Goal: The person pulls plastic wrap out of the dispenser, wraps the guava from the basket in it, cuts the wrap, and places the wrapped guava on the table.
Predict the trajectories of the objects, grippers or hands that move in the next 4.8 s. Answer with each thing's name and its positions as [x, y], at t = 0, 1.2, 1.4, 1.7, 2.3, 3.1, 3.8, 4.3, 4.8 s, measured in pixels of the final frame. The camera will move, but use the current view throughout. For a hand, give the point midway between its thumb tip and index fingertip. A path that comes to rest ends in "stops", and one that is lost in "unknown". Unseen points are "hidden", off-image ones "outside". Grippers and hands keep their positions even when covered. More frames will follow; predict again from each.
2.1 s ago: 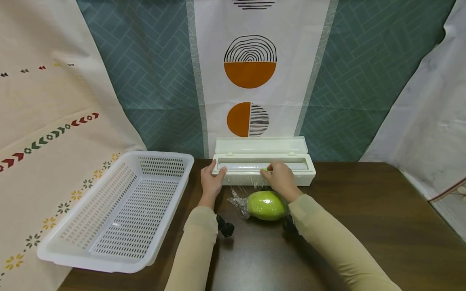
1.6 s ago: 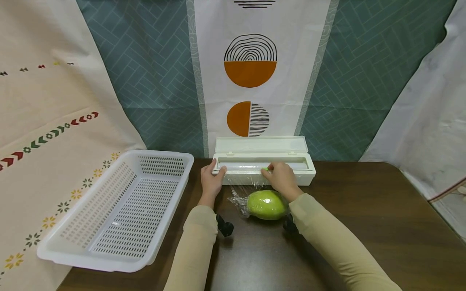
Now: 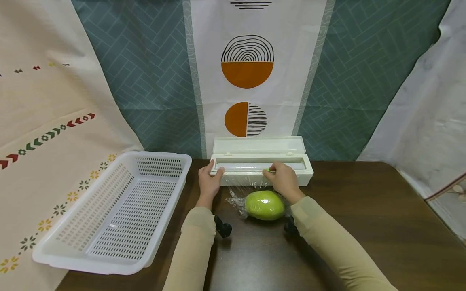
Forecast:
small green slide cutter: [268, 170] [270, 170] [271, 170] [274, 170] [276, 170] [278, 170] stops
right hand: [264, 172] [266, 171] [267, 172] [270, 172] [272, 172] [274, 171] stops

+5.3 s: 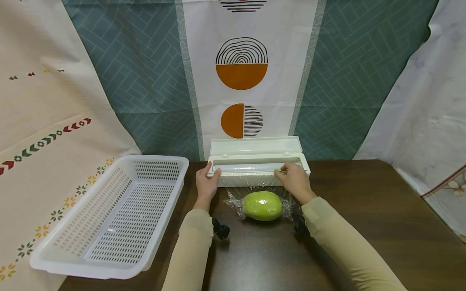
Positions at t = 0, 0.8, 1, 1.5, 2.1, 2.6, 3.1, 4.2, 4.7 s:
right hand: [276, 171] [278, 172] [278, 171] [279, 172] [280, 172] [281, 172] [282, 172] stops

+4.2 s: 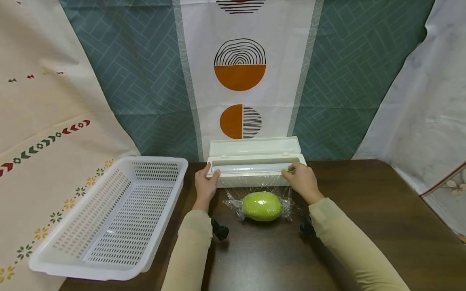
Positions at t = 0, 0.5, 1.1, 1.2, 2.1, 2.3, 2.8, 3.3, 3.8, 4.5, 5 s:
small green slide cutter: [287, 170] [288, 170] [292, 171] [292, 170] [293, 170] [294, 170] [294, 170] [296, 170] [298, 170] stops
right hand: [283, 172] [284, 171] [288, 171] [289, 171] [288, 170] [289, 171] [290, 170] [291, 170] [292, 170] [294, 170] [296, 170]

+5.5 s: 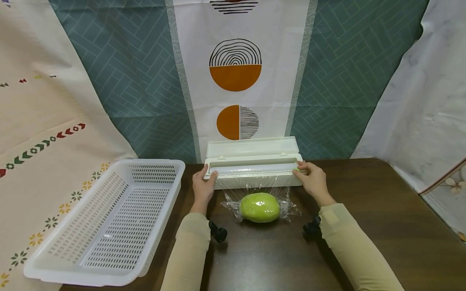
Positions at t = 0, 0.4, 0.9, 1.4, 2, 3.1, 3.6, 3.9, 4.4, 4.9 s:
left hand: [209, 168] [209, 168] [209, 168] [209, 168] [209, 167] [215, 176] [216, 178] [220, 180] [225, 184] [223, 192]
right hand: [294, 170] [295, 170] [295, 169] [299, 169] [295, 169] [290, 176] [292, 180] [292, 179] [293, 180] [295, 187]

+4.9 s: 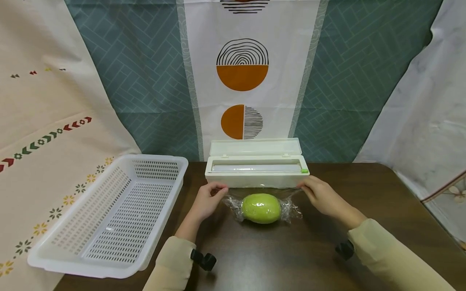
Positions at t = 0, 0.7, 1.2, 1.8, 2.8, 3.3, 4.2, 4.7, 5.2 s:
green guava: [261, 209] [262, 211] [262, 218] [264, 204] [265, 206] [262, 204] hidden hidden [262, 202]
clear plastic wrap sheet: [261, 202] [263, 209] [263, 216] [267, 206] [268, 206] [265, 204] stops
left hand: [226, 190] [227, 211] [231, 225] [254, 204] [268, 207] [265, 204] unknown
right hand: [298, 188] [301, 207] [299, 219] [298, 216] [290, 205] [281, 207] [284, 204] [279, 198] [281, 198]

